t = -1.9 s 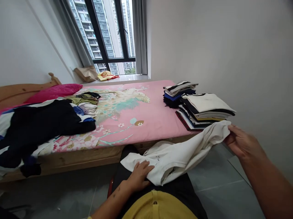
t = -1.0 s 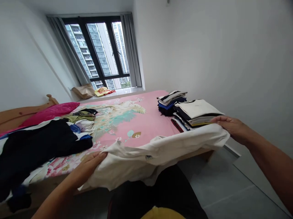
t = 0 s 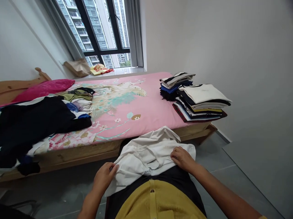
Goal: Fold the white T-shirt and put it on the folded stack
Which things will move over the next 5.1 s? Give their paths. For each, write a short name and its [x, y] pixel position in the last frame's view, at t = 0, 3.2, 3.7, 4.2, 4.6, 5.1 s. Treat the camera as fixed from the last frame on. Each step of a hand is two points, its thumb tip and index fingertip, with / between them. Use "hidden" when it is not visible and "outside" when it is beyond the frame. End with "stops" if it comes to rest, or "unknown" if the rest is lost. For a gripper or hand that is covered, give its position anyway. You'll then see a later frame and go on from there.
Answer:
white T-shirt with small black lettering: [150, 157] [101, 41] [131, 112] stops
right hand: [174, 158]/[172, 158] outside [173, 102]/[174, 101] [173, 148]/[174, 149] [153, 134]/[153, 137] [163, 128]/[165, 127]

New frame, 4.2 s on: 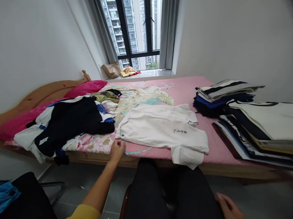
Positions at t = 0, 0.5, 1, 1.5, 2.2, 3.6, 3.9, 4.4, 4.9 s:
white T-shirt with small black lettering: [160, 128] [159, 127] [161, 129] [170, 139] [166, 146] [162, 150] [163, 149] [165, 152] [178, 168]
left hand: [124, 142]/[122, 143] [120, 135]/[118, 135] [109, 128]/[111, 130] [124, 173]/[125, 173] [125, 175]/[125, 177] [127, 197]/[125, 194] [128, 198]/[125, 194] [124, 198]/[123, 194] outside
right hand: [216, 196]/[217, 196] [185, 163]/[183, 165] [202, 160]/[204, 158] [226, 175]/[226, 173] unknown

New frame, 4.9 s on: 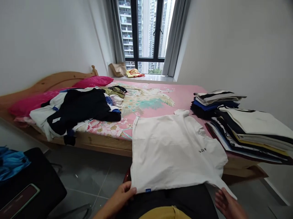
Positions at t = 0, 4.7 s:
white T-shirt with small black lettering: [174, 152] [164, 142]
left hand: [137, 189]/[136, 192] [129, 186]/[128, 188]
right hand: [220, 189]/[220, 192] [134, 138]/[135, 130]

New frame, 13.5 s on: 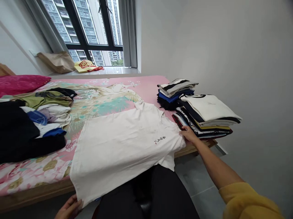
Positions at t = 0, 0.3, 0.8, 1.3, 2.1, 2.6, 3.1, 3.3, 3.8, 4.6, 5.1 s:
white T-shirt with small black lettering: [126, 143] [128, 143] [134, 143] [133, 143] [134, 144] [126, 144] [126, 144] [127, 143] [128, 137] [128, 135] [127, 134]
right hand: [179, 132]/[180, 130] [179, 136]/[178, 134] [178, 137]/[176, 134] [179, 138]/[177, 135] [179, 138]/[177, 135] [178, 137]/[176, 135] [178, 137]/[176, 134] [178, 138]/[175, 134] [180, 126]/[178, 125] [181, 140]/[179, 138] [174, 137]/[171, 134]

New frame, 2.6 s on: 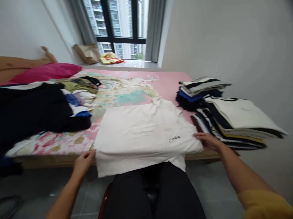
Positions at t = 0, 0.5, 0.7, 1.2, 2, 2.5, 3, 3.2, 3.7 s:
white T-shirt with small black lettering: [144, 134] [145, 134] [145, 133] [148, 127] [146, 126] stops
left hand: [96, 150]/[95, 154] [101, 151]/[96, 147] [100, 152]/[100, 147] [93, 142]/[94, 138] [95, 153]/[98, 149] [103, 150]/[108, 146] [103, 146]/[97, 139] [95, 146]/[93, 138] [120, 136]/[116, 128]
right hand: [197, 138]/[194, 136] [197, 138]/[194, 135] [198, 140]/[194, 135] [203, 127]/[199, 126] [200, 143]/[197, 140] [194, 138]/[190, 134] [183, 141]/[182, 134] [181, 139]/[180, 132] [174, 135]/[174, 127]

